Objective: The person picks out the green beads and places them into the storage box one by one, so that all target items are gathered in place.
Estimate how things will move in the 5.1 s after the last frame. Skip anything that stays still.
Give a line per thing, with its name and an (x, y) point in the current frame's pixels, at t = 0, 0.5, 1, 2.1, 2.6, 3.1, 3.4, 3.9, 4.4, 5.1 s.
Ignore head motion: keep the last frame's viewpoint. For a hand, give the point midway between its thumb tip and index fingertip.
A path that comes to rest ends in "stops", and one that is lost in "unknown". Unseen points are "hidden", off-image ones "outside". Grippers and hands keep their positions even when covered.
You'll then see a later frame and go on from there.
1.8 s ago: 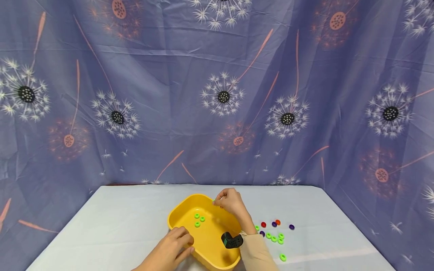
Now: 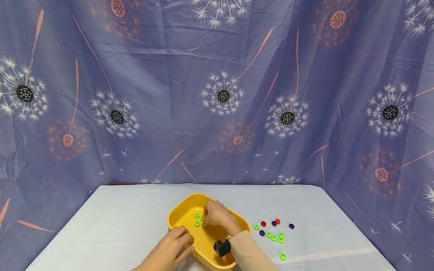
green ring bead: (281, 235) (281, 235) (281, 235) (281, 235) hidden hidden hidden (280, 236) (281, 236) (274, 224)
right hand: (204, 227) (204, 228) (204, 228) (214, 210) (236, 206) (257, 218) (267, 225) (279, 236) (282, 236) (275, 226)

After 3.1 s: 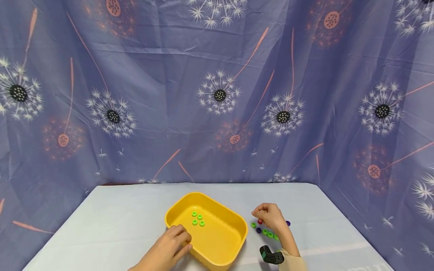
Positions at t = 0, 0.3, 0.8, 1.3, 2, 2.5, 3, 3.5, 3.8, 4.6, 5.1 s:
green ring bead: hidden hidden (276, 233) (277, 233) (270, 221) (250, 213) (217, 210) (204, 212) (204, 218) (205, 225) (205, 226)
right hand: (254, 216) (263, 222) (276, 233) (279, 233) (272, 223) (251, 215) (218, 212) (205, 215) (206, 221) (205, 229) (205, 229)

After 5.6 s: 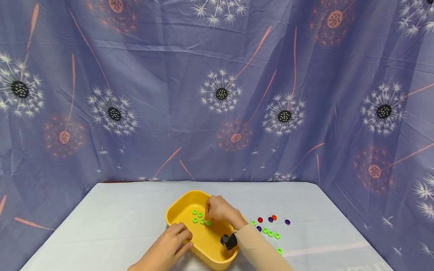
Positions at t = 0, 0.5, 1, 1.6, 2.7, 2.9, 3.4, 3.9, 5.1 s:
green ring bead: (277, 236) (277, 236) (277, 236) (277, 236) (277, 236) (277, 236) (278, 234) (278, 233) (224, 202)
right hand: (206, 222) (218, 214) (237, 215) (260, 221) (277, 236) (277, 236) (279, 238) (279, 238) (224, 207)

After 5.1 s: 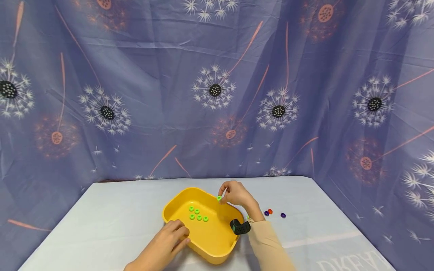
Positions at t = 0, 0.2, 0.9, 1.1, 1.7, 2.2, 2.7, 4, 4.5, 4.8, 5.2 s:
green ring bead: (220, 198) (212, 203) (204, 214) stops
right hand: (219, 203) (212, 207) (205, 218) (205, 219) (204, 220) (203, 214) (238, 206) (272, 228) (266, 229) stops

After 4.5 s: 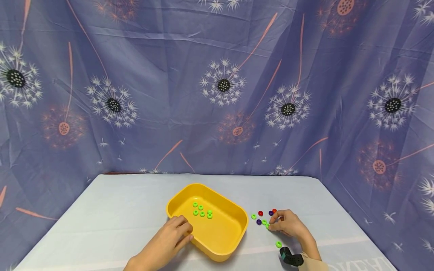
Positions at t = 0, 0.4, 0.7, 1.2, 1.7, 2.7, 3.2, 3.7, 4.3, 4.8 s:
green ring bead: (268, 226) (267, 225) (267, 225) (267, 225) (268, 224) (259, 210) (241, 195) (215, 193) (201, 210) (197, 219)
right hand: (271, 229) (270, 229) (270, 230) (269, 230) (270, 227) (260, 213) (242, 198) (216, 196) (200, 208) (198, 221)

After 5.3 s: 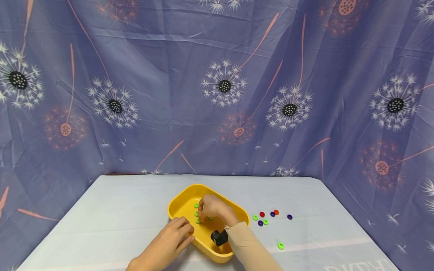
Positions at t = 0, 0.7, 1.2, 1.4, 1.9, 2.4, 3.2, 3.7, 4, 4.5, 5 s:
right hand: (199, 221) (216, 203) (248, 207) (252, 209) (262, 212) (265, 219) (264, 223) (264, 224) (265, 224) (267, 225) (268, 224)

